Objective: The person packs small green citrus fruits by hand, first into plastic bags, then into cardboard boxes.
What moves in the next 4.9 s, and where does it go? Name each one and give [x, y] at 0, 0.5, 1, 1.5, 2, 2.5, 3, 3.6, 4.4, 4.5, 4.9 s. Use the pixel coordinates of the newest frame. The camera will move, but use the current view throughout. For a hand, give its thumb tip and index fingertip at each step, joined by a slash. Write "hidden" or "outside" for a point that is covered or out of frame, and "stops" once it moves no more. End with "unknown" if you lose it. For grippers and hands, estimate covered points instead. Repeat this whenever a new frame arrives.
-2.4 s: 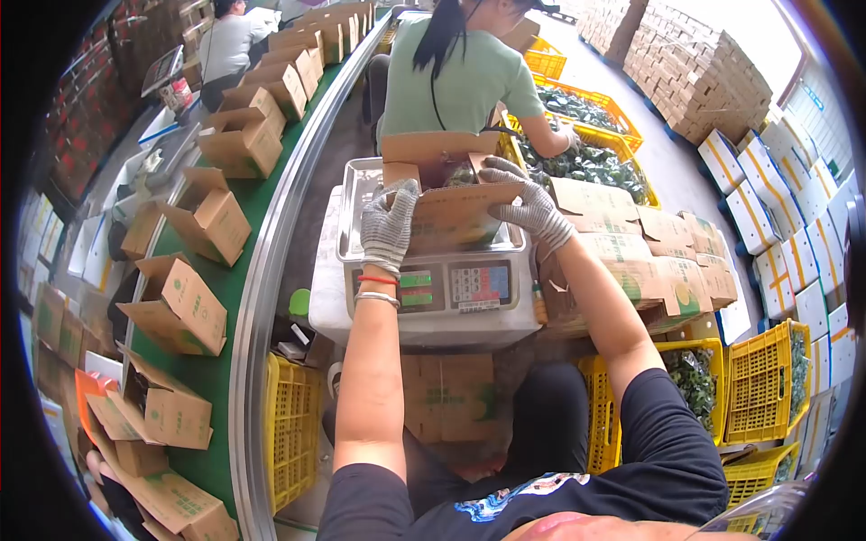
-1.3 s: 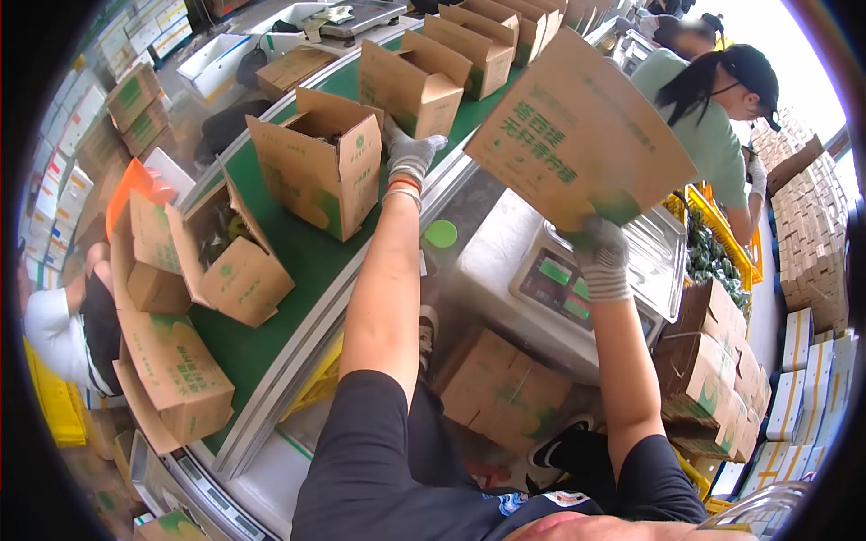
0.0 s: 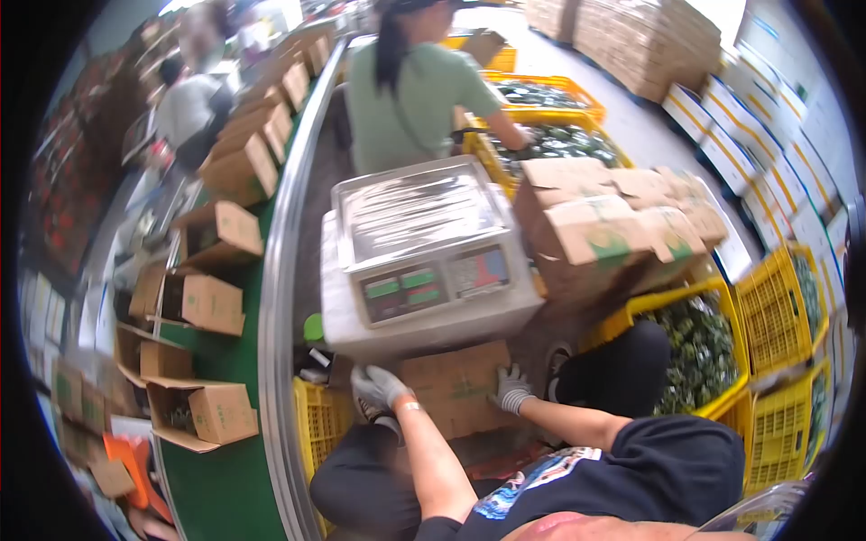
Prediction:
bundle of flattened cardboard boxes: [579, 223] [579, 223] [571, 226] [564, 224] [602, 255] [481, 396] [456, 390] [454, 381] stops
small curved knife: [536, 280] [536, 280] [536, 280] [536, 280] [536, 280] [536, 280] [536, 280] [547, 283] [481, 370] [486, 367] [485, 364]
white plastic strap: hidden hidden [584, 216] [574, 202] [615, 225] [469, 426] [477, 395] [454, 391] stops
left hand: [365, 365]/[355, 365] [436, 399]/[416, 398] [562, 233]/[543, 222] [537, 173]/[534, 169] [558, 199]/[552, 178] [504, 349]/[493, 326] [479, 385]/[455, 360] [423, 391]/[399, 391] [354, 350]/[354, 355] [330, 348]/[339, 351] [372, 381]/[350, 381]
right hand: [489, 395]/[498, 367] [550, 337]/[566, 306] [639, 246]/[622, 258] [602, 252]/[607, 257] [667, 329]/[663, 301] [586, 388]/[524, 394] [552, 378]/[549, 367] [547, 307]/[542, 279] [510, 383]/[496, 366] stops

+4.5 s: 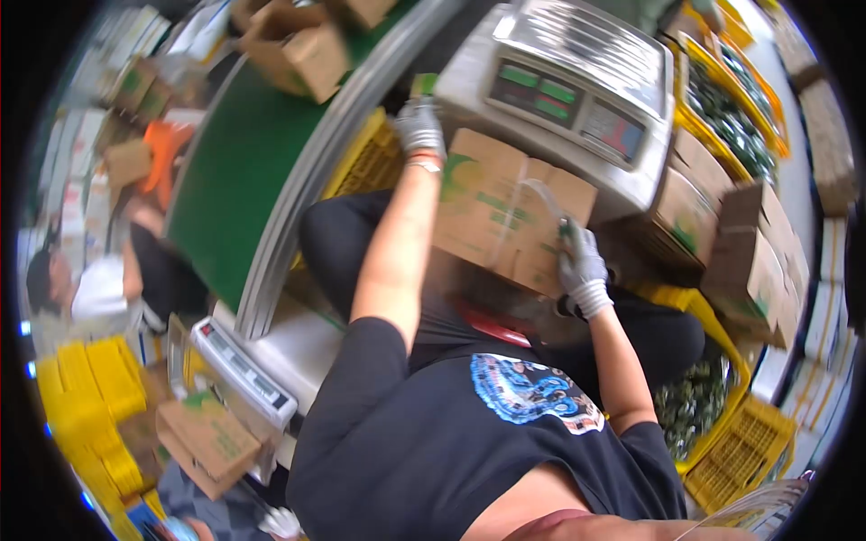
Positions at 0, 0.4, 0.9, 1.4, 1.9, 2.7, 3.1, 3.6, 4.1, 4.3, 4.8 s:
small curved knife: [556, 214] [557, 211] [543, 224] [536, 224] [664, 211] [644, 170] stops
white plastic strap: [510, 212] [510, 212] [514, 198] [511, 198] [535, 288] [532, 256] [527, 255] [469, 230] [475, 215] [471, 243] [570, 277]
left hand: [426, 99]/[433, 108] [443, 151]/[423, 139] [514, 232]/[498, 221] [502, 217]/[498, 221] [532, 301]/[523, 304] [546, 169]/[550, 176] [522, 301]/[538, 284] [491, 270]/[495, 270] [485, 276]/[475, 265] [497, 267]/[489, 249] [491, 264]/[485, 244]
right hand: [565, 248]/[569, 222] [570, 245]/[570, 219] [542, 256]/[549, 234] [542, 228]/[533, 226] [661, 222]/[665, 220] [526, 307]/[516, 306] [527, 283]/[518, 282] [495, 301]/[485, 286] [502, 291]/[496, 285] [507, 299]/[503, 295] [559, 326]/[562, 319]

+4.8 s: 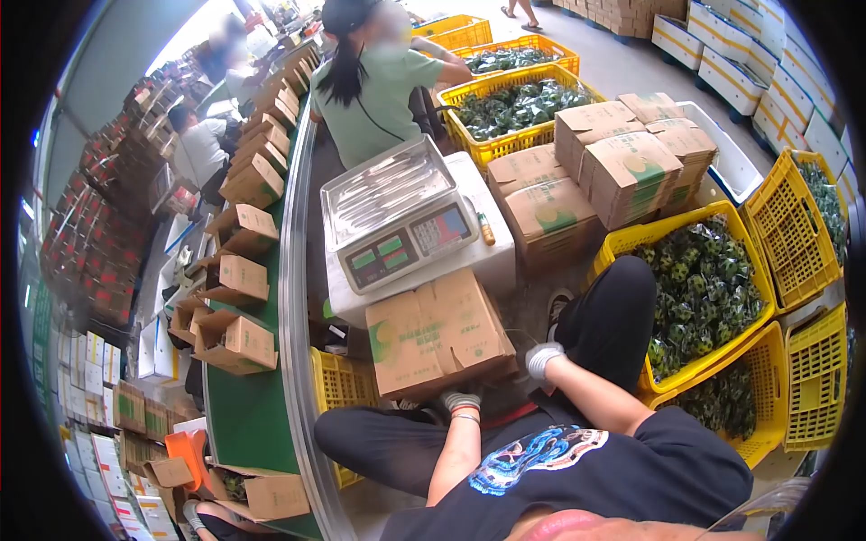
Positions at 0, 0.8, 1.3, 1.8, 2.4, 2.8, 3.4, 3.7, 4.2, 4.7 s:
white plastic strap: [514, 338] [461, 313] [456, 340] [472, 374] [459, 341] [461, 350] [469, 371] [478, 368] [480, 374] [466, 350]
left hand: [472, 382]/[457, 373] [482, 328]/[504, 307] [473, 343]/[474, 329] [502, 373]/[494, 370] [469, 345]/[472, 354] [474, 351]/[475, 349] [466, 361]/[473, 360] [462, 366]/[464, 357] [402, 370]/[419, 384] [449, 338]/[456, 329]
right hand: [540, 372]/[540, 366] [514, 344]/[509, 340] [503, 366]/[507, 372] [507, 393]/[495, 392] [479, 367]/[478, 358] [487, 354]/[493, 348] [491, 376]/[483, 365] [502, 366]/[506, 376] [529, 357]/[532, 365] [513, 349]/[523, 354]

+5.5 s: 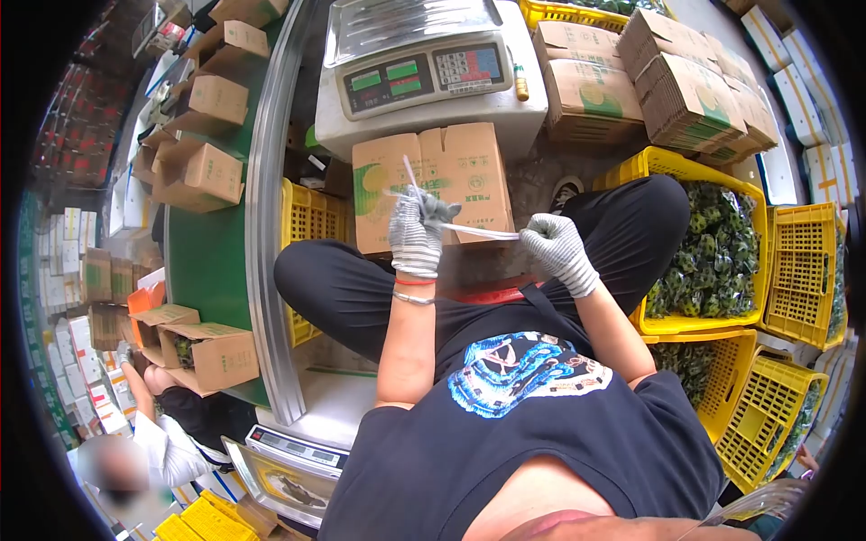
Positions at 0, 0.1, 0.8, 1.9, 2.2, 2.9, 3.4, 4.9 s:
white plastic strap: [457, 227] [457, 228] [459, 209] [511, 246] [516, 248] [515, 250] [528, 257] [808, 201]
left hand: [403, 188]/[419, 196] [403, 190]/[420, 202] [477, 238]/[480, 219] [517, 247]/[532, 246] [525, 245]/[522, 226] [520, 246]/[524, 218] [545, 272]/[563, 259] [599, 162]/[588, 128]
right hand: [524, 234]/[532, 242] [523, 232]/[531, 241] [465, 205]/[474, 198] [535, 248]/[533, 243] [542, 267]/[547, 262] [550, 253]/[539, 257] [540, 250]/[530, 263] [818, 204]/[830, 225]

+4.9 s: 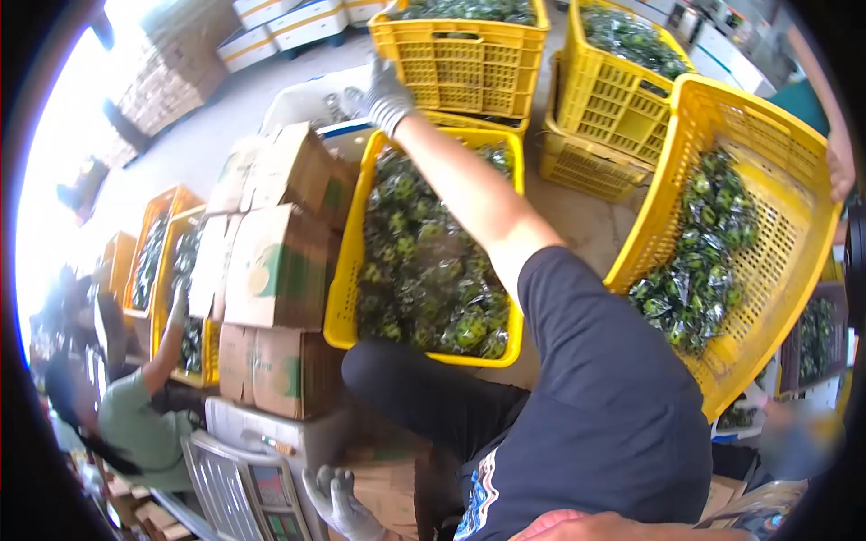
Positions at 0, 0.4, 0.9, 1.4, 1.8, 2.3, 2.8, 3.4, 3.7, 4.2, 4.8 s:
white plastic strap: [355, 101] [381, 162] [354, 156] hidden hidden hidden hidden hidden hidden hidden hidden
yellow crate full of bagged citrus: [622, 68] [622, 68] [622, 68] [622, 68] [622, 68] [622, 68] [622, 68] [643, 42] [636, 51] [638, 60] [645, 74]
left hand: [334, 484]/[308, 471] [345, 458]/[326, 443] [344, 425]/[318, 412] [317, 378]/[302, 361] [367, 319]/[369, 307] [377, 352]/[357, 325] outside [616, 314]/[582, 308] [636, 340]/[597, 330] [674, 77]/[651, 86] [641, 117]/[641, 122]
right hand: [349, 94]/[376, 59] [454, 242]/[456, 242] [365, 163]/[375, 153] [354, 119]/[361, 110] [513, 264]/[510, 234] [514, 263]/[523, 244] [685, 407]/[676, 388] [658, 80]/[656, 74] [653, 87]/[650, 90] [662, 106]/[660, 112] [670, 131]/[669, 133]

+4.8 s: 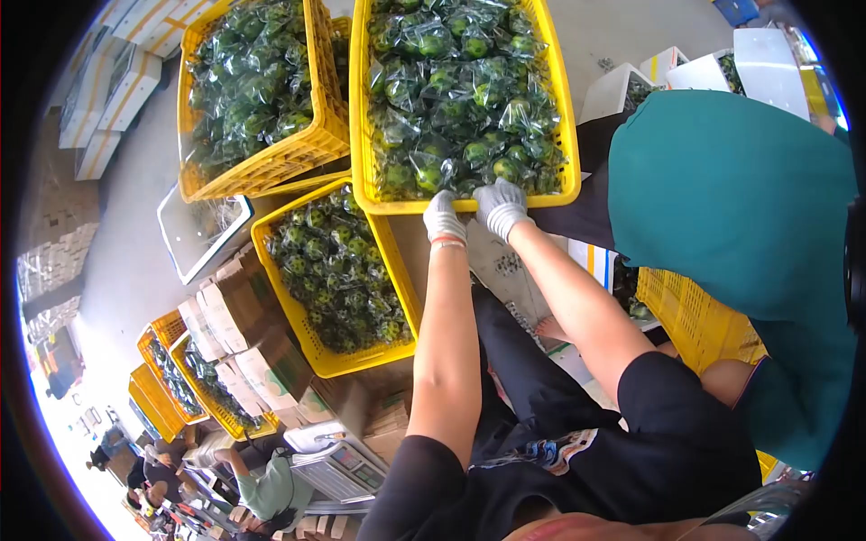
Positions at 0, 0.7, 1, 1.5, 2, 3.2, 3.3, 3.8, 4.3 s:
yellow crate full of bagged citrus: [463, 95] [465, 181] [469, 184] [467, 224] [468, 233] stops
left hand: [451, 193]/[454, 191] [449, 298]/[448, 294] [448, 304]/[449, 307] [467, 336]/[468, 341] [474, 348]/[475, 352] [471, 329]/[472, 329] [471, 329]/[472, 328] [454, 334]/[463, 334] [422, 325]/[397, 340]
right hand: [481, 210]/[483, 204] [464, 40]/[468, 21] [466, 39]/[467, 25] [447, 123]/[449, 108] [444, 160]/[448, 148] [517, 280]/[518, 262] [514, 288]/[515, 267] [500, 332]/[502, 315] [455, 283]/[460, 252]

